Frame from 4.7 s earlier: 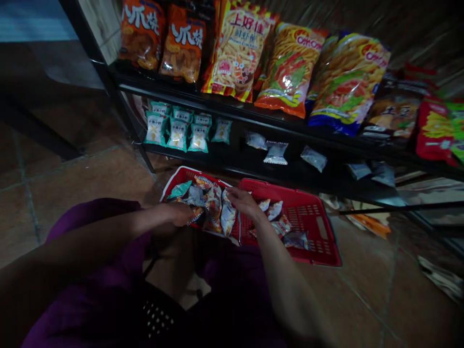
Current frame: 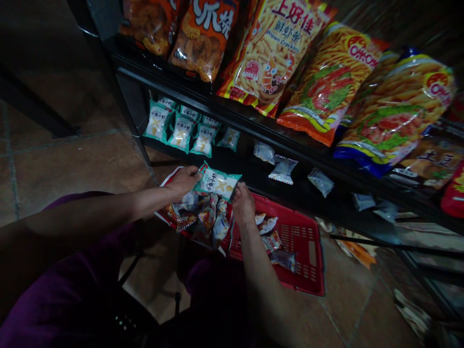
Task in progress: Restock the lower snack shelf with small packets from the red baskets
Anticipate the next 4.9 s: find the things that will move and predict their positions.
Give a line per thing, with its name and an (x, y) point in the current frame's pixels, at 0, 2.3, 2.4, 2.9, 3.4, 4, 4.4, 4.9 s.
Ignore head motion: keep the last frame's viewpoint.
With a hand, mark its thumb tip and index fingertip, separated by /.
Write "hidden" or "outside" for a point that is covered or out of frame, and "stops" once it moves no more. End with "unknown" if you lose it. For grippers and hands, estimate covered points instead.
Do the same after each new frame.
small teal and white snack packet: (218, 183) (210, 197) (211, 197) (216, 193) (219, 196) (222, 198) (224, 199) (214, 202)
right hand: (240, 183)/(236, 185) (221, 191)/(217, 186) (220, 190)/(217, 186) (232, 185)/(229, 182) (230, 186)/(231, 185) (237, 185)/(237, 185) (237, 185)/(239, 185) (226, 185)/(227, 184)

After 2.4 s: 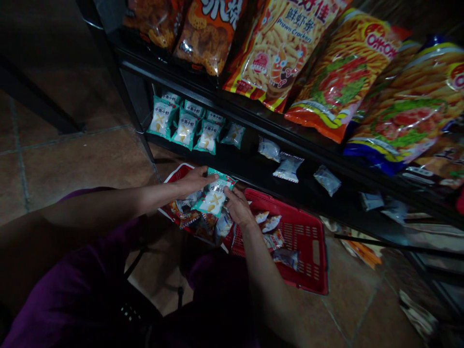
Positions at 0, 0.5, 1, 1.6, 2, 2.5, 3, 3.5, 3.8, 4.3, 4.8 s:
small teal and white snack packet: (215, 194) (220, 190) (222, 193) (226, 195) (227, 196) (218, 199) (210, 192) (210, 184) (209, 177) (209, 174) (209, 173)
left hand: (218, 178)/(216, 178) (220, 196)/(217, 188) (219, 200)/(217, 189) (216, 200)/(217, 196) (215, 201)/(220, 194) (223, 200)/(222, 194) (222, 188)/(220, 187) (216, 178)/(218, 181) (214, 171)/(215, 171) (211, 165)/(211, 165) (213, 164)/(211, 165)
right hand: (224, 187)/(221, 184) (237, 182)/(233, 179) (234, 183)/(235, 182) (241, 182)/(241, 182) (241, 183)/(243, 182) (230, 182)/(231, 181) (233, 177)/(226, 175) (224, 187)/(222, 179) (217, 192)/(216, 182) (215, 191)/(214, 179) (215, 191)/(219, 175)

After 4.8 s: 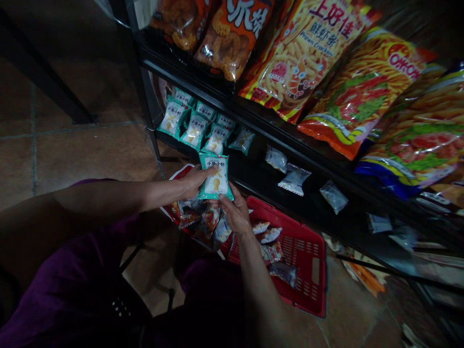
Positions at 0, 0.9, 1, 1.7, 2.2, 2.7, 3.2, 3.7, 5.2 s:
small teal and white snack packet: (215, 178) (221, 179) (221, 177) (231, 181) (218, 177) (221, 175) (221, 174) (219, 176) (216, 198)
left hand: (220, 170)/(218, 170) (220, 167)/(219, 168) (220, 167)/(218, 167) (228, 175)/(226, 174) (230, 177)/(226, 176) (230, 173)/(229, 175) (225, 164)/(225, 167) (222, 158)/(223, 160) (224, 176)/(222, 179)
right hand: (220, 197)/(225, 181) (223, 194)/(224, 187) (224, 194)/(225, 186) (229, 200)/(235, 184) (212, 205)/(218, 188) (229, 193)/(228, 195) (225, 197)/(231, 201) (224, 197)/(229, 197) (239, 185)/(239, 182)

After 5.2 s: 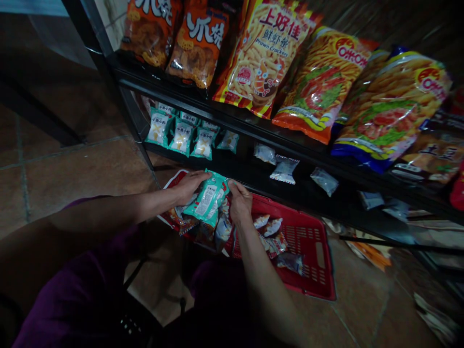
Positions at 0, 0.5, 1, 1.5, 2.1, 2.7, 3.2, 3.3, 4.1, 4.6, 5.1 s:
small teal and white snack packet: (209, 197) (204, 184) (213, 180) (213, 180) (211, 178) (213, 178) (213, 176) (211, 175) (219, 175) stops
left hand: (213, 175)/(211, 178) (200, 162)/(199, 165) (208, 169)/(210, 174) (210, 178)/(210, 178) (206, 178)/(207, 178) (210, 186)/(212, 181) (206, 187)/(212, 174) (206, 186)/(211, 172) (212, 180)/(214, 171) (211, 178)/(209, 174) (215, 184)/(213, 169)
right hand: (228, 181)/(229, 179) (216, 189)/(212, 184) (220, 188)/(219, 182) (219, 187)/(217, 183) (211, 195)/(215, 180) (211, 196)/(217, 179) (214, 195)/(227, 175) (214, 195)/(225, 174) (212, 193)/(224, 177) (232, 186)/(225, 181) (225, 188)/(223, 183)

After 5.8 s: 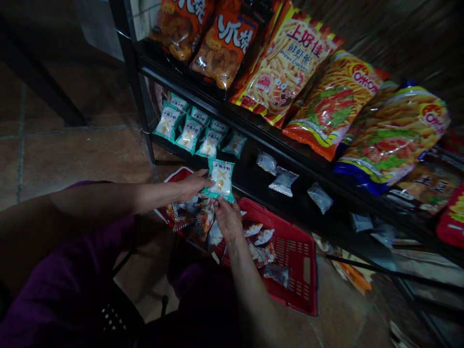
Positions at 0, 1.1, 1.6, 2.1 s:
small teal and white snack packet: (220, 180) (232, 183) (238, 161) (237, 154)
left hand: (218, 185)/(218, 173) (229, 188)/(226, 174) (233, 171)/(232, 156) (232, 169)/(235, 154)

